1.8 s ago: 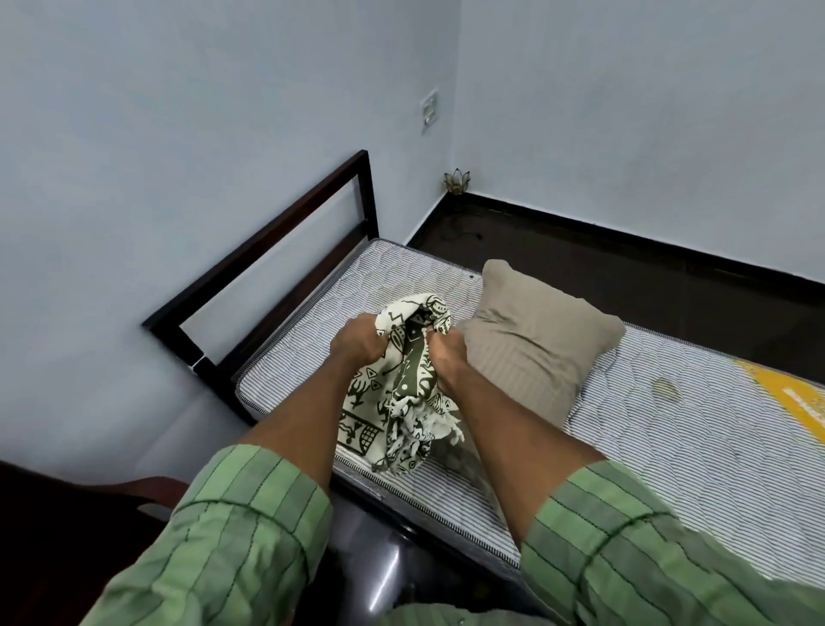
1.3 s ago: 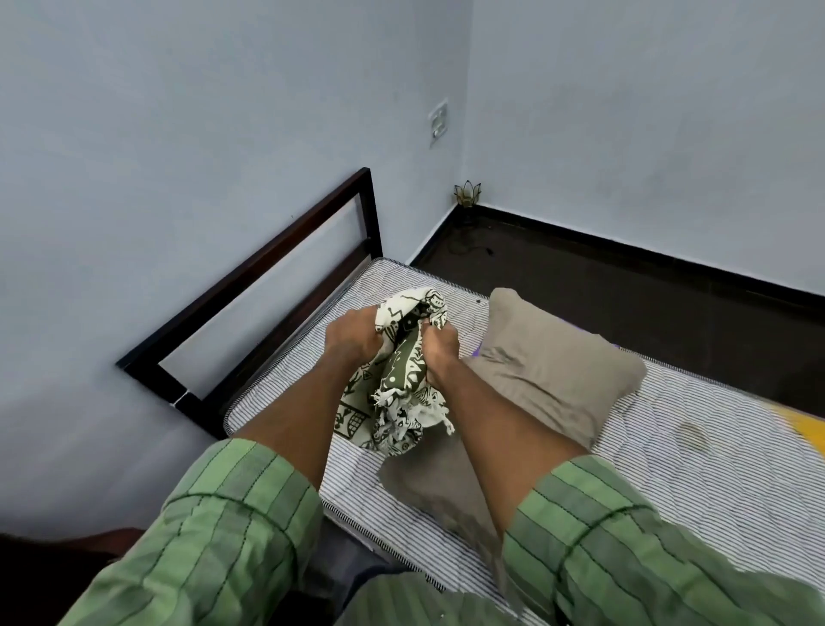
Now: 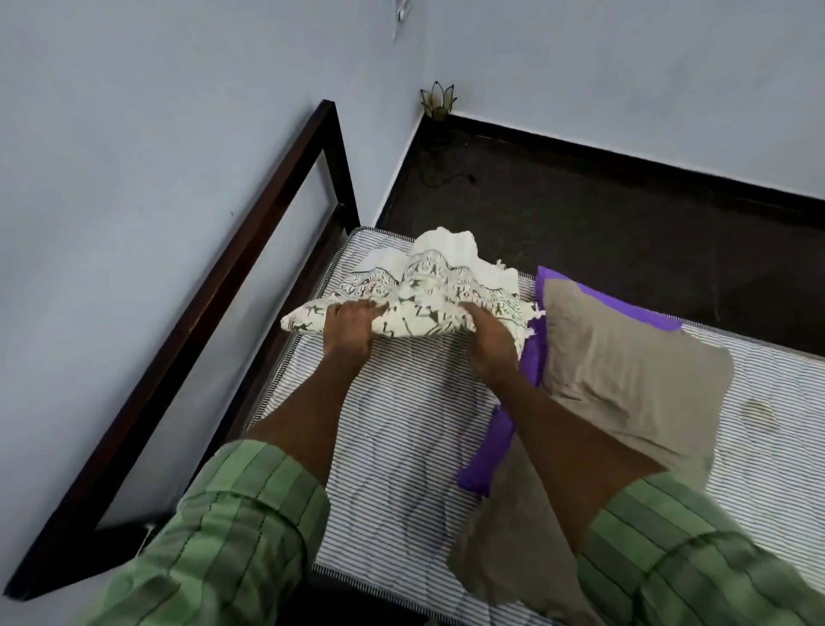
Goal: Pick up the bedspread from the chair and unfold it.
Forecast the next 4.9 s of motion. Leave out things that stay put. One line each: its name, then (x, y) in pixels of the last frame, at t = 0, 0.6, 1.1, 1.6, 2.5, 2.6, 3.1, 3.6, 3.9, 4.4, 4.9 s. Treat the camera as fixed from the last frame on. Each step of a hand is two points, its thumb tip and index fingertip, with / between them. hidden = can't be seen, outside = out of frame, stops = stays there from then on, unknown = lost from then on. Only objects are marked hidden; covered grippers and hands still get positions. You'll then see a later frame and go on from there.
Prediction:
cream and green patterned bedspread: (419, 290) (408, 392) (410, 401) (408, 399) (395, 410) (395, 409) (398, 401) (406, 444) (417, 486) (387, 466) (368, 455)
left hand: (364, 330)/(383, 305) (389, 420)/(393, 418) (380, 407)/(375, 396) (405, 392)/(396, 396) (350, 442)/(335, 423) (354, 439)/(336, 425) (373, 432)/(351, 444) (382, 443)/(368, 420) (405, 464)/(399, 446) (301, 426)/(301, 415) (319, 460)/(306, 452)
right hand: (476, 338)/(466, 307) (423, 471)/(424, 463) (435, 395)/(455, 348) (406, 429)/(399, 410) (426, 398)/(438, 346) (417, 398)/(436, 353) (411, 396)/(432, 370) (397, 467)/(404, 480) (414, 488)/(426, 488) (331, 469)/(338, 433) (320, 467)/(316, 465)

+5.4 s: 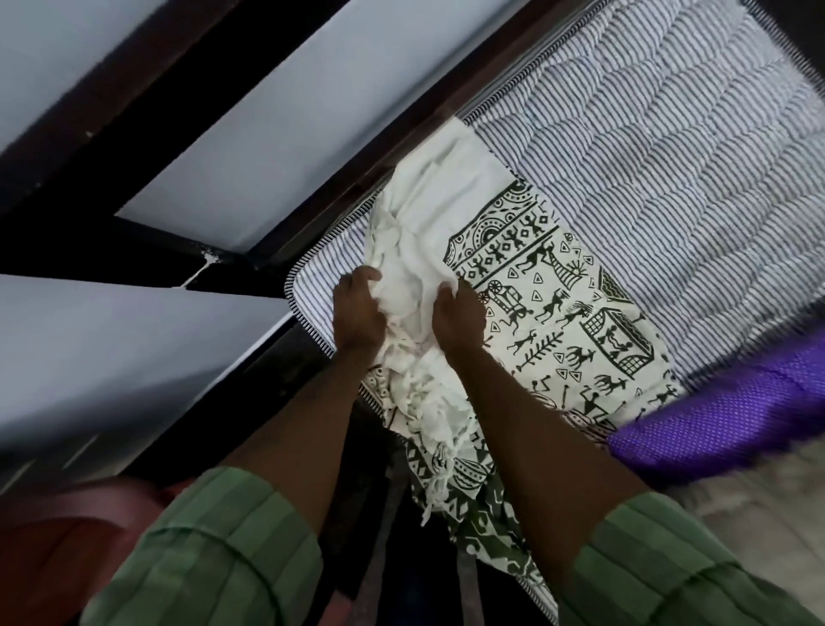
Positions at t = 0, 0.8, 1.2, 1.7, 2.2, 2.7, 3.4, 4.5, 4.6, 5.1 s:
cream and green patterned bedspread: (483, 323) (481, 336) (474, 340) (466, 343) (469, 341) (472, 357) (464, 353) (449, 363) (458, 361) (477, 367)
left hand: (367, 312)/(376, 279) (458, 306)/(414, 288) (430, 316)/(425, 294) (425, 296)/(419, 247) (446, 354)/(455, 362) (491, 377)/(481, 398) (365, 354)/(337, 329) (288, 331)/(292, 335) (291, 335)/(298, 339) (405, 369)/(383, 339)
right hand: (447, 283)/(448, 286) (458, 373)/(455, 383) (482, 323)/(485, 299) (460, 321)/(458, 326) (455, 330)/(460, 319) (514, 393)/(519, 385) (401, 381)/(410, 367) (407, 331)/(416, 338) (479, 319)/(491, 316) (407, 407)/(448, 356)

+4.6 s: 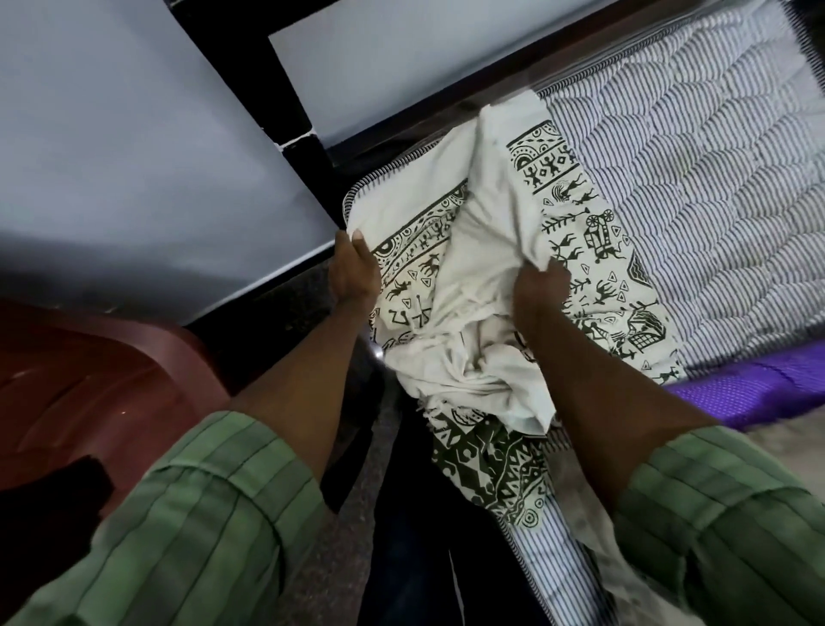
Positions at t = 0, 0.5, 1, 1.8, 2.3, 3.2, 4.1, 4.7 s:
cream and green patterned bedspread: (496, 297) (512, 307) (500, 308) (523, 317) (530, 307) (523, 313) (541, 296) (533, 291)
left hand: (354, 232)/(353, 243) (447, 293)/(430, 264) (384, 309)/(383, 294) (506, 239)/(502, 214) (511, 217)/(508, 222) (520, 269)/(483, 250) (551, 326)/(534, 321) (555, 386)/(531, 324)
right hand: (523, 264)/(531, 269) (446, 323)/(481, 299) (605, 283)/(617, 259) (513, 337)/(575, 268) (524, 317)/(546, 331) (509, 353)/(537, 374) (611, 287)/(601, 291) (573, 306)/(572, 308)

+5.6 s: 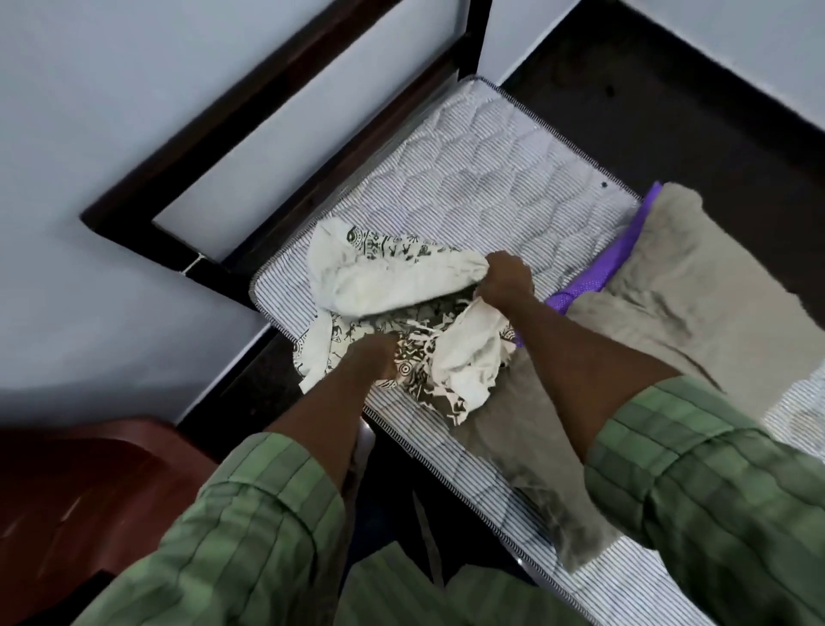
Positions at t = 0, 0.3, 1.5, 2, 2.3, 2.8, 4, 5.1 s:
cream and green patterned bedspread: (402, 310) (428, 335) (419, 201) (400, 249) (386, 269) (389, 254) (402, 315) (428, 292)
left hand: (397, 375)/(393, 350) (458, 302)/(451, 236) (320, 41)/(262, 1) (320, 6)/(285, 24) outside/(336, 2) (296, 87)/(328, 58) (402, 168)/(393, 155) (379, 220)/(360, 214)
right hand: (479, 284)/(486, 269) (475, 260)/(461, 255) outside outside (419, 61)/(429, 66) outside (438, 152)/(440, 128) (512, 197)/(513, 196)

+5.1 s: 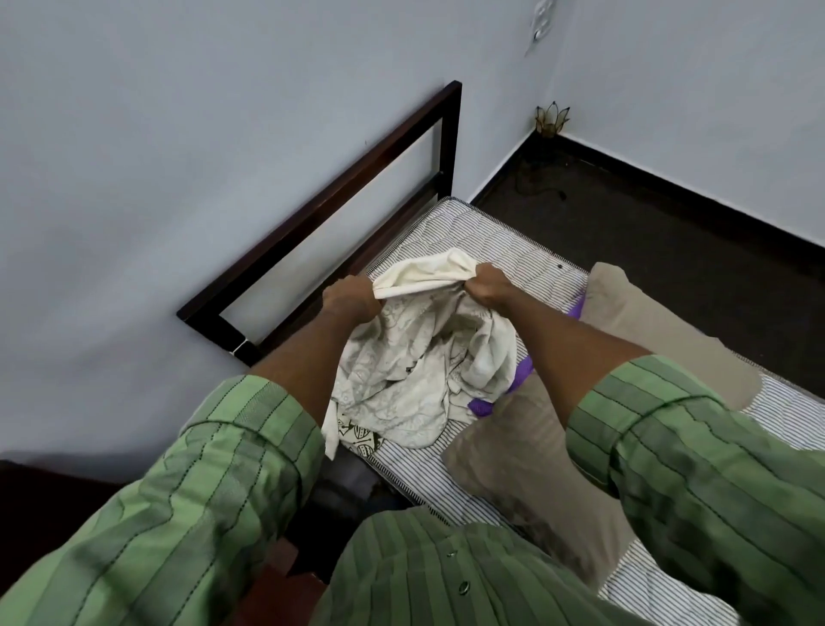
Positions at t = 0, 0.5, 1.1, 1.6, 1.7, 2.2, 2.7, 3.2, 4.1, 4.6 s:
cream and green patterned bedspread: (419, 348) (411, 347) (414, 365) (445, 348) (468, 335) (550, 340) (605, 304) (477, 297) (427, 296) (430, 296)
left hand: (382, 301)/(369, 298) (396, 348)/(384, 316) (383, 385)/(378, 370) (450, 307)/(444, 301) (481, 290)/(476, 283) (585, 284)/(595, 271) (628, 246)/(637, 229) (444, 239)/(439, 221) (390, 260)/(401, 243) (428, 290)/(436, 295)
right hand: (469, 281)/(471, 280) (433, 350)/(449, 332) (431, 362)/(442, 356) (465, 325)/(488, 341) (494, 311)/(516, 328) (577, 319)/(591, 347) (633, 261)/(646, 286) (445, 274)/(452, 283) (337, 302)/(347, 303) (419, 305)/(425, 305)

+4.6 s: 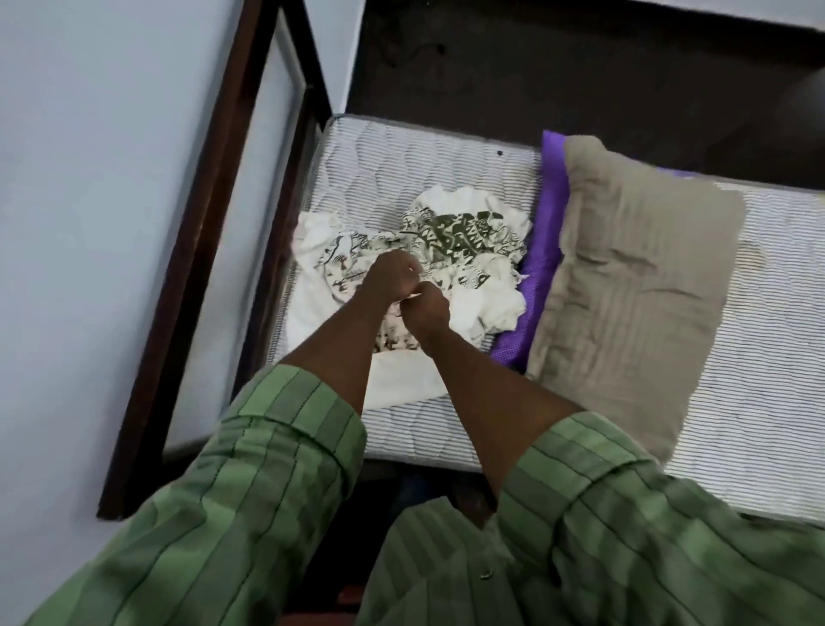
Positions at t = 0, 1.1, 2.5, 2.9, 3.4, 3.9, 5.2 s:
cream and green patterned bedspread: (412, 284) (337, 288) (337, 288) (337, 288) (337, 288) (337, 288) (419, 304)
beige striped pillow: (638, 297) (621, 307) (755, 342) outside outside outside hidden
purple dotted pillow: (541, 252) (647, 162) hidden hidden outside (715, 309) (715, 309)
left hand: (408, 280)/(418, 278) (621, 279)/(584, 253) (767, 312)/(729, 294) outside/(803, 311) outside/(790, 310) outside (383, 379)/(391, 390)
right hand: (407, 304)/(410, 297) (659, 290)/(695, 278) outside outside outside outside (406, 378)/(412, 367)

